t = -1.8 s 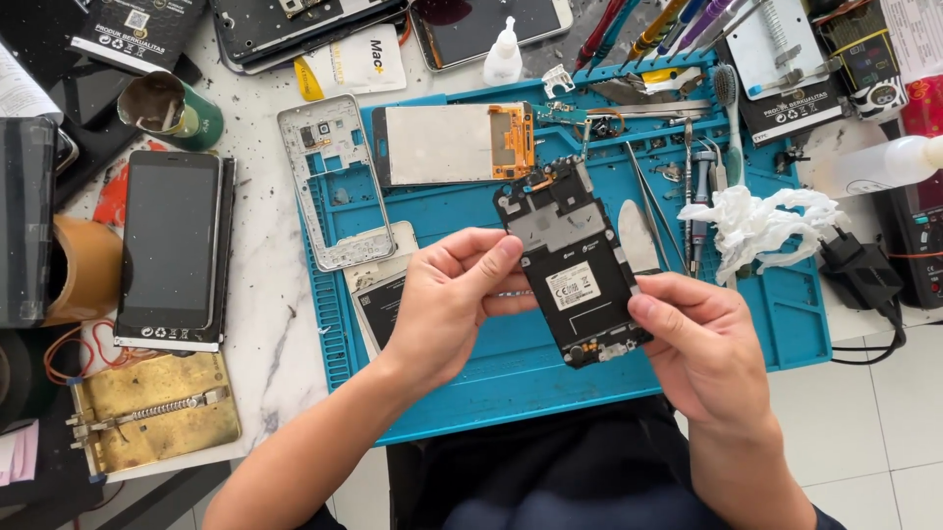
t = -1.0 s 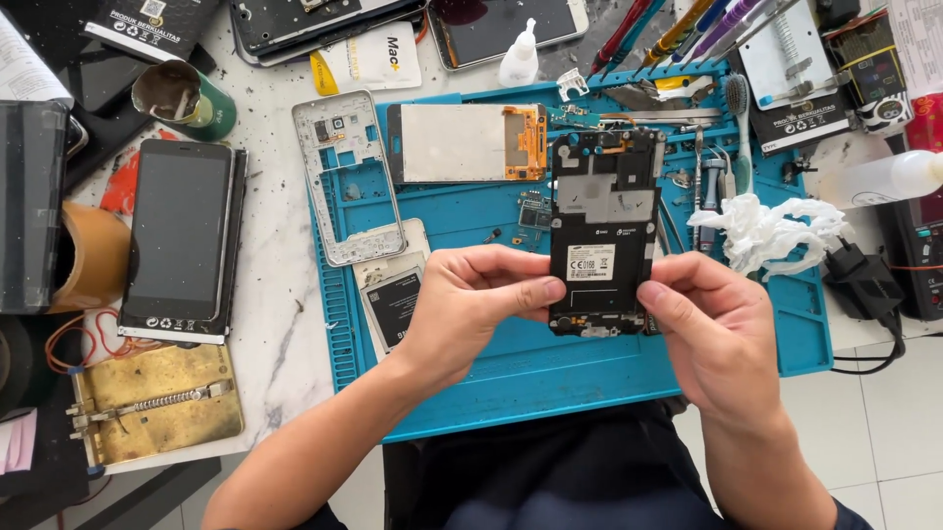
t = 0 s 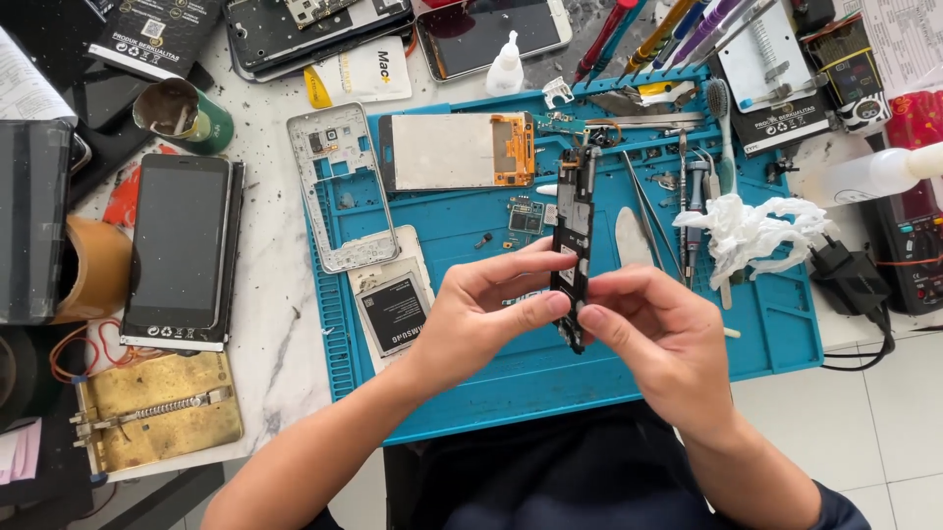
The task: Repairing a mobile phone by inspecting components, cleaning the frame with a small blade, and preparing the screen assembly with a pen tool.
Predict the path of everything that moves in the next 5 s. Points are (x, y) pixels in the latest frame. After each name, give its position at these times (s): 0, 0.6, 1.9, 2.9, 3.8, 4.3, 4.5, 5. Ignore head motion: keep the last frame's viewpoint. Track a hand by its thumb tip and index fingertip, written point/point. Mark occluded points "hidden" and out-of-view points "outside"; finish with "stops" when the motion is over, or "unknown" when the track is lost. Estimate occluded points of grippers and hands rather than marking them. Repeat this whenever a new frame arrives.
black and silver phone midframe: (572, 243) (597, 237) (576, 267) (570, 303) (591, 280) (586, 300) (584, 304) (580, 321)
left hand: (560, 305)/(573, 263) (534, 277)/(555, 257) (542, 283)/(561, 284) (547, 290)/(556, 294) (550, 288)/(553, 272) (545, 293)/(548, 294) (540, 280)/(536, 303) (565, 308)/(554, 311)
right hand: (586, 317)/(592, 292) (577, 297)/(593, 264) (593, 308)/(593, 252) (585, 329)/(580, 288) (618, 315)/(636, 262) (618, 313)/(637, 258) (614, 320)/(631, 263) (600, 317)/(604, 301)

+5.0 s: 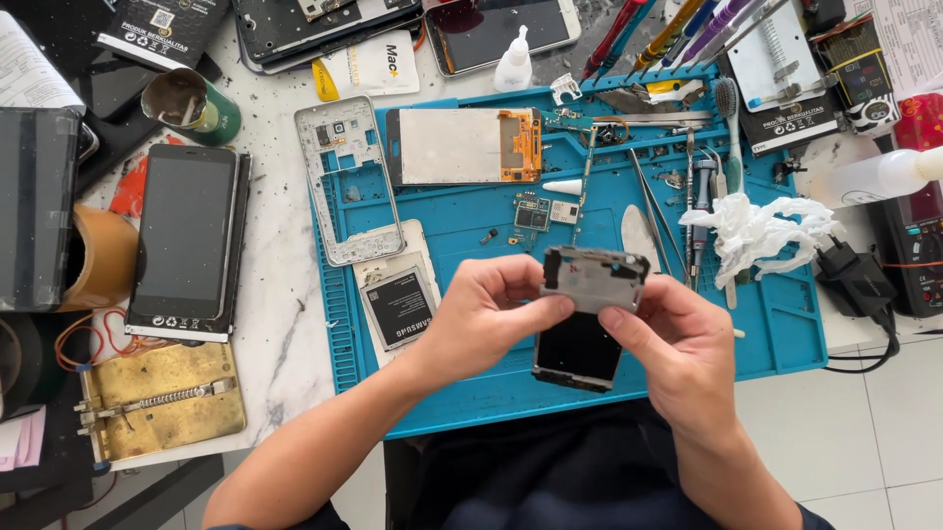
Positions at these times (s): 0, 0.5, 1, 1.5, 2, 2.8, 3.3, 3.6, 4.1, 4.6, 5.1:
black and silver phone midframe: (586, 317) (582, 316) (541, 325) (499, 313) (505, 314) (558, 312) (565, 309) (573, 301) (575, 295) (580, 307) (580, 307)
left hand: (571, 303)/(560, 306) (562, 290)/(572, 297) (545, 274)/(560, 294) (520, 271)/(558, 290) (525, 267)/(558, 285) (536, 267)/(545, 267) (539, 277)/(505, 275) (563, 294)/(539, 266) (575, 317)/(579, 240) (570, 345)/(589, 249) (569, 361)/(587, 253)
right hand: (606, 313)/(610, 297) (607, 320)/(617, 326) (558, 363)/(553, 308) (554, 338)/(564, 282) (545, 333)/(546, 292) (585, 317)/(583, 298) (624, 314)/(612, 286) (626, 314)/(617, 292) (595, 340)/(596, 316) (587, 364)/(591, 341) (604, 364)/(604, 343)

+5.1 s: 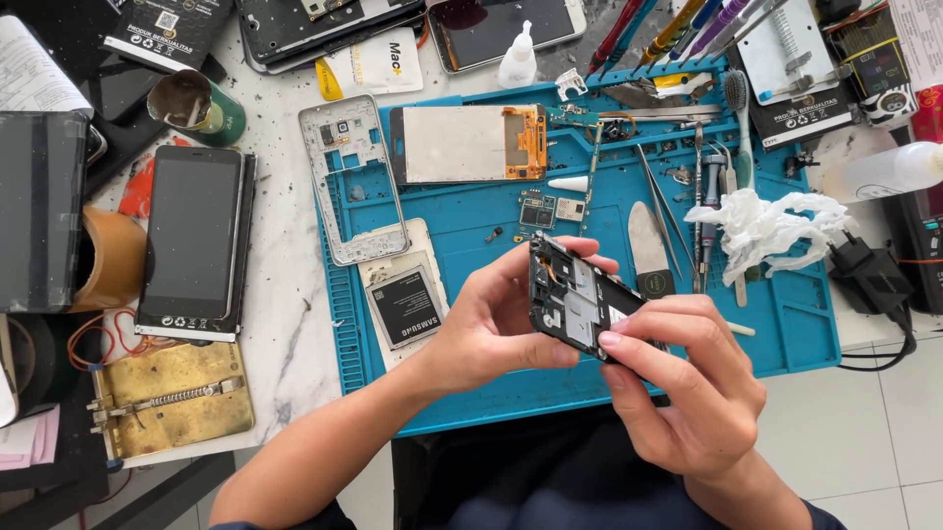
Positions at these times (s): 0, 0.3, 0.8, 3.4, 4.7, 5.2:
black and silver phone midframe: (586, 305) (560, 290) (538, 289) (468, 241) (583, 336) (583, 336)
phone screen with orange flex circuit: (469, 143) (469, 143) (469, 143) (469, 143) (473, 149) (505, 140)
white-handled craft knife: (740, 330) (740, 330) (638, 305) hidden (664, 310) (654, 267)
left hand: (575, 360)/(593, 250) (577, 349)/(583, 253) (533, 254)/(591, 239) (483, 237)/(503, 201) (456, 189)/(439, 88) (472, 169)/(457, 157)
right hand: (611, 362)/(611, 341) (592, 360)/(584, 345) (647, 313)/(640, 292) (567, 460)/(562, 436) (660, 324)/(653, 285) (635, 277)/(637, 248)

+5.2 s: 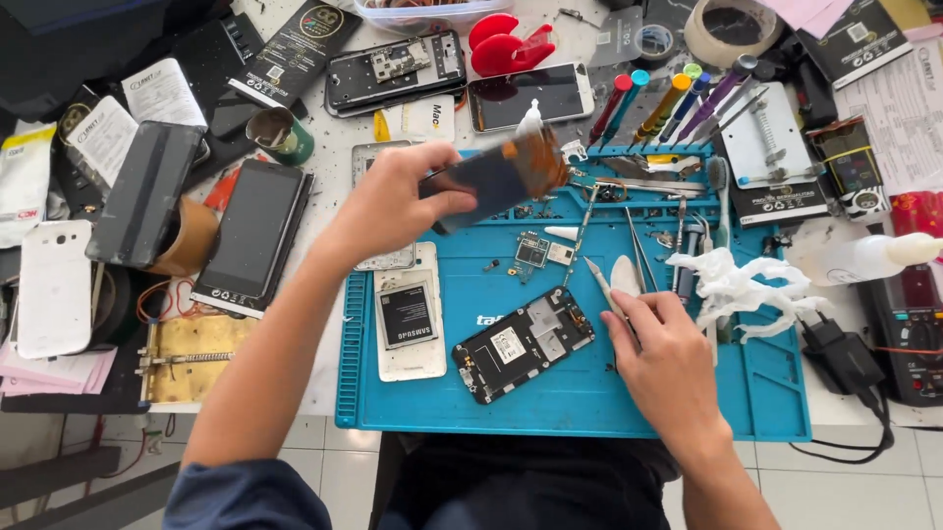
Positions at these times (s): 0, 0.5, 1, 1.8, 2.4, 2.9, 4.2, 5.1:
phone screen with orange flex circuit: (494, 180) (512, 219) (510, 231) (511, 230) (532, 233) (540, 249) (486, 245) (483, 251)
white-handled craft knife: (617, 306) (588, 267) (632, 345) (633, 350) (641, 354) (638, 352) (689, 349) (670, 377)
left hand: (472, 202)/(462, 191) (525, 260)/(520, 236) (531, 264)/(537, 245) (538, 266)/(548, 240) (553, 275)/(558, 247) (562, 280)/(570, 258) (526, 266)/(529, 243) (529, 281)/(531, 256)
right hand: (608, 318)/(613, 293) (564, 314)/(575, 301) (590, 293)/(576, 298) (593, 304)/(588, 305) (584, 322)/(613, 322) (628, 294)/(615, 316) (636, 335)/(629, 320) (598, 339)/(607, 330)

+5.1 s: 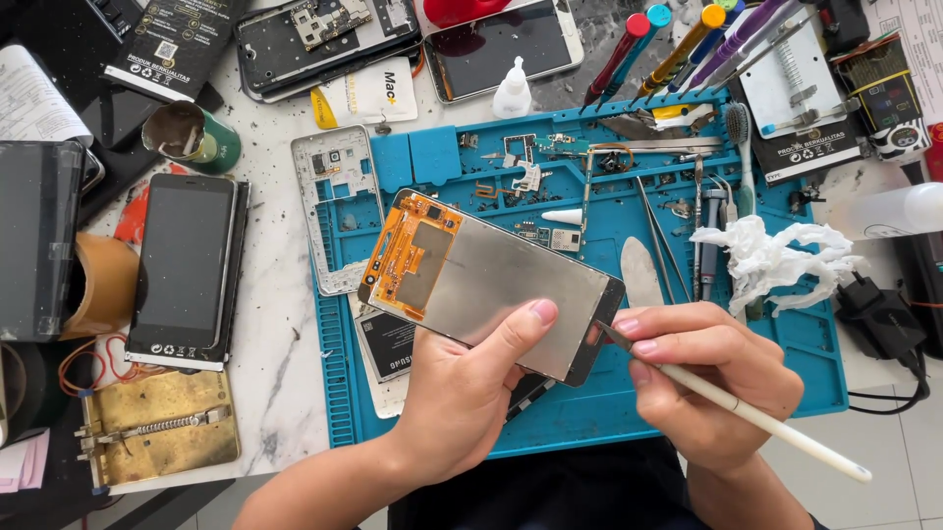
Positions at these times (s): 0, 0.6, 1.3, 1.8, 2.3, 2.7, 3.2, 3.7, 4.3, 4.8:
phone screen with orange flex circuit: (491, 287) (494, 289) (500, 289) (502, 290) (501, 289) (503, 288) (503, 289) (503, 290) (504, 284) (515, 416)
white-handled craft knife: (732, 403) (737, 402) (739, 402) (738, 406) (737, 412) (738, 413) (740, 413) (736, 415) (733, 410) (796, 372)
left hand: (548, 307)/(541, 267) (551, 311)/(545, 275) (554, 314)/(552, 282) (556, 313)/(550, 279) (555, 316)/(548, 277) (555, 314)/(549, 278) (555, 315)/(549, 277) (555, 313)/(550, 275) (555, 315)/(548, 281) (529, 398)/(542, 423)
right hand: (634, 357)/(647, 349) (630, 364)/(644, 356) (632, 366)/(645, 357) (632, 368)/(644, 361) (630, 368)/(642, 363) (629, 372)/(637, 368) (631, 375)/(639, 371) (631, 377)/(638, 373) (625, 378)/(629, 374) (730, 363)/(737, 347)

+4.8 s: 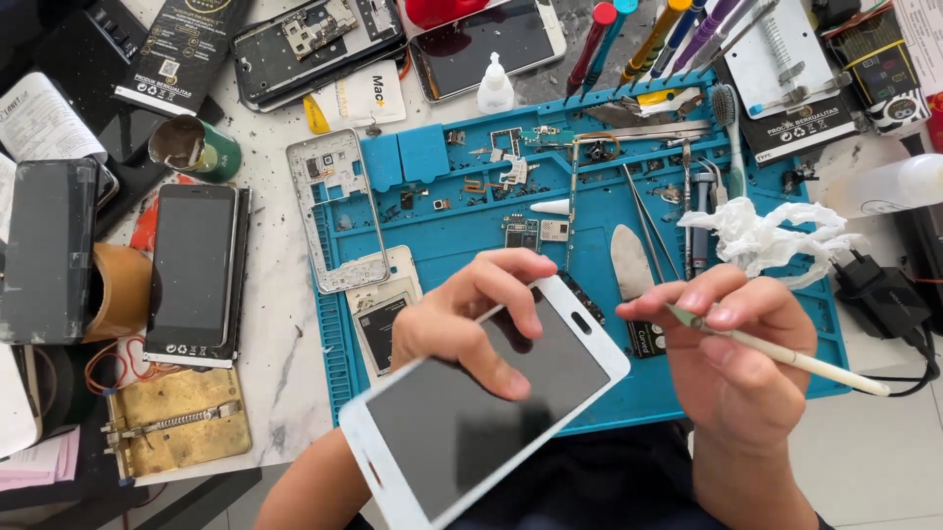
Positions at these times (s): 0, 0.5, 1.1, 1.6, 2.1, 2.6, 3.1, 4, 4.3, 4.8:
phone screen with orange flex circuit: (483, 397) (520, 420) (526, 416) (508, 295) (494, 292) stops
white-handled craft knife: (775, 350) (779, 382) (789, 395) (762, 415) (722, 425) (717, 425) (725, 419) stops
left hand: (492, 379)/(513, 405) (565, 404)/(558, 411) (562, 396)/(567, 410) (570, 337)/(571, 300) (558, 327)/(555, 289) (558, 330)/(553, 303) (556, 328)/(549, 296) (559, 331)/(553, 297) (558, 331)/(552, 300) (556, 325)/(563, 300)
right hand: (711, 344)/(715, 328) (701, 374)/(707, 358) (713, 386)/(718, 371) (668, 370)/(684, 358) (629, 362)/(651, 359) (629, 357)/(647, 358) (628, 363)/(651, 354) (632, 370)/(646, 361) (627, 380)/(642, 372) (629, 378)/(642, 368)

